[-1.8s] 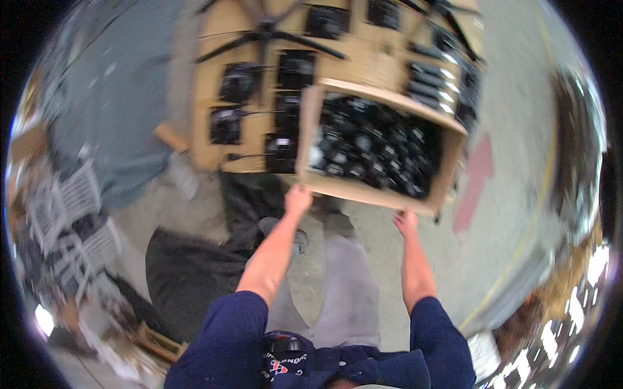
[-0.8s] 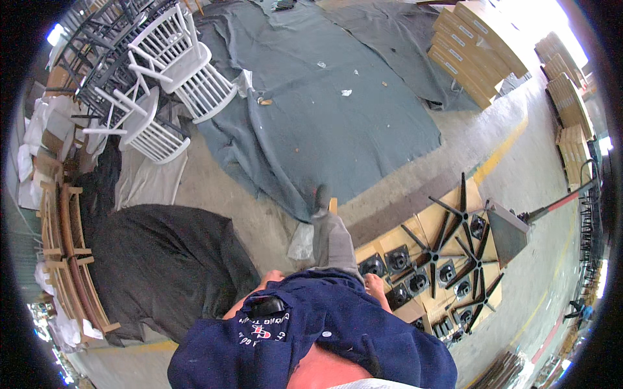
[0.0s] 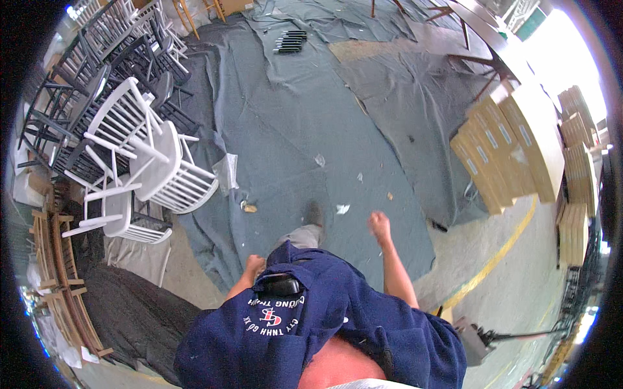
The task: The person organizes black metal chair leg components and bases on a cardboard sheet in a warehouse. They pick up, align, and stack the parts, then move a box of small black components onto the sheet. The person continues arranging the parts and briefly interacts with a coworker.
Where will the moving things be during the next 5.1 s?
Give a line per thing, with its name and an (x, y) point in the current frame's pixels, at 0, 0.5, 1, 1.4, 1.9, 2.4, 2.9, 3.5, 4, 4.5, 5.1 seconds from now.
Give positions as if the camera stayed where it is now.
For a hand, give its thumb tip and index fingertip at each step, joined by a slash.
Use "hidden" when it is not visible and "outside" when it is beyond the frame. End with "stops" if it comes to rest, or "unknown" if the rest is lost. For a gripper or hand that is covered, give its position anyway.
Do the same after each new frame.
small black plastic cap: (410, 138) (410, 138) (410, 138) (410, 138) (408, 144) (408, 72) (352, 29) (316, 18) hidden hidden hidden
small black plastic cap: hidden hidden hidden hidden hidden hidden (271, 37) (271, 37) (268, 39) (286, 41) (288, 39)
left hand: (259, 257)/(259, 257) (303, 109)/(305, 113) (302, 65)/(302, 68) (325, 45)/(325, 49) (344, 48)/(340, 49) (342, 46)/(341, 48) (308, 46)/(307, 48) (284, 37)/(284, 39) (267, 40)/(266, 38) (285, 43)/(287, 43) (288, 43)/(289, 42)
right hand: (372, 214)/(371, 215) (398, 202)/(402, 204) (382, 37)/(382, 39) (397, 104)/(397, 109) (409, 153)/(408, 159) (402, 78)/(406, 79) (353, 35)/(351, 38) (315, 23)/(315, 25) (304, 40)/(304, 42) (309, 42)/(313, 42) (308, 43)/(312, 45)

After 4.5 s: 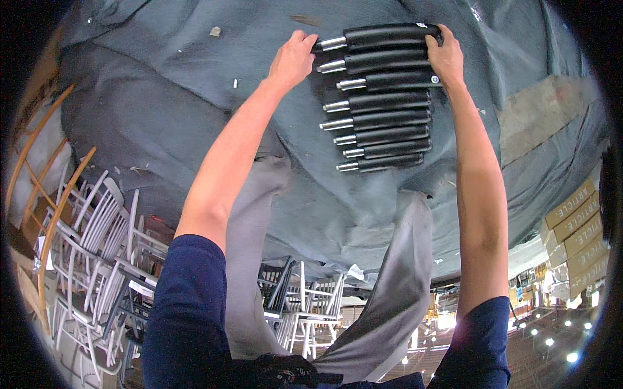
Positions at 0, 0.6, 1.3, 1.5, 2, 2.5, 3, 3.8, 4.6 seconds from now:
small black plastic cap: hidden hidden (373, 107) (355, 93) (315, 68) (337, 64) (327, 64) (323, 39) hidden
small black plastic cap: (315, 47) (318, 40) (323, 41) (323, 41) (323, 41) (323, 41) (323, 41) (346, 16) hidden
pair of black gas lift cylinders: (385, 47) (386, 44) (386, 46) (386, 46) (382, 45) (387, 49) (384, 47) (380, 39) (406, 57)
left hand: (312, 56)/(314, 38) (326, 51)/(320, 30) (342, 95)/(341, 86) (347, 105)/(346, 96) (323, 73)/(316, 55) (334, 69)/(334, 51) (379, 115)/(369, 107) (385, 84)/(369, 90) (381, 79)/(385, 72)
right hand: (428, 34)/(441, 24) (428, 41)/(432, 29) (369, 113)/(378, 85) (344, 117)/(337, 78) (416, 49)/(438, 44) (415, 52)/(438, 40) (406, 71)/(390, 26) (404, 50)/(402, 14) (409, 90)/(398, 62)

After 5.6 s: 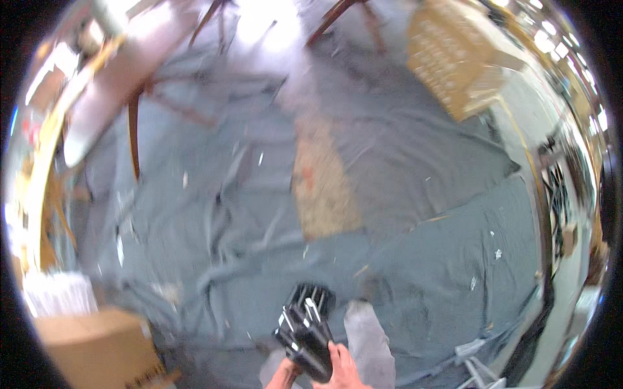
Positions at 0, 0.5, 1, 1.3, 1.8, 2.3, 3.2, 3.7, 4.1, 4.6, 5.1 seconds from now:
pair of black gas lift cylinders: (313, 333) (573, 253) (579, 237) (576, 246) (584, 242) (586, 241) (566, 226) (559, 224) stops
pair of black gas lift cylinders: (302, 352) (525, 257) (566, 222) (574, 221) (582, 213) (583, 212) (569, 218) (568, 211) (566, 210) (560, 210) (557, 216)
left hand: (301, 340)/(311, 340) (535, 250)/(517, 252) (571, 211)/(561, 226) (579, 212)/(570, 226) (583, 206)/(579, 217) (584, 207)/(580, 215) (570, 213)/(565, 220) (569, 206)/(564, 213) (568, 207)/(563, 214) (561, 208)/(556, 211) (556, 213)/(554, 216)
right hand: (317, 373)/(328, 343) (524, 298)/(542, 263) (565, 243)/(558, 243) (564, 250)/(559, 246) (577, 247)/(572, 246) (581, 246)/(576, 245) (563, 226)/(559, 228) (556, 223)/(555, 226) (552, 225)/(556, 230) (552, 225)/(555, 226) (552, 222)/(551, 222)

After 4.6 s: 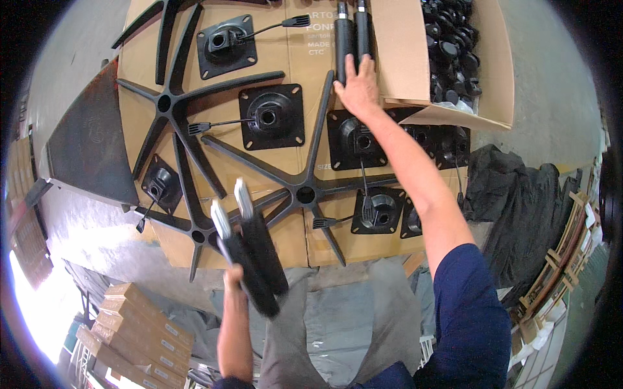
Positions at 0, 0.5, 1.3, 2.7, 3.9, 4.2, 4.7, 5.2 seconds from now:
pair of black gas lift cylinders: (253, 255) (290, 103) (312, 55) (316, 50) stops
left hand: (242, 271)/(256, 240) (280, 79)/(293, 84) (304, 52)/(303, 55) (335, 358)/(313, 337) outside/(322, 384) outside outside/(282, 388) outside
right hand: (337, 82)/(352, 55) (318, 118)/(318, 111) (312, 78)/(329, 49) (394, 308)/(401, 293) (414, 369)/(411, 364) (383, 365)/(384, 361) (371, 377)/(370, 373) outside/(266, 383)

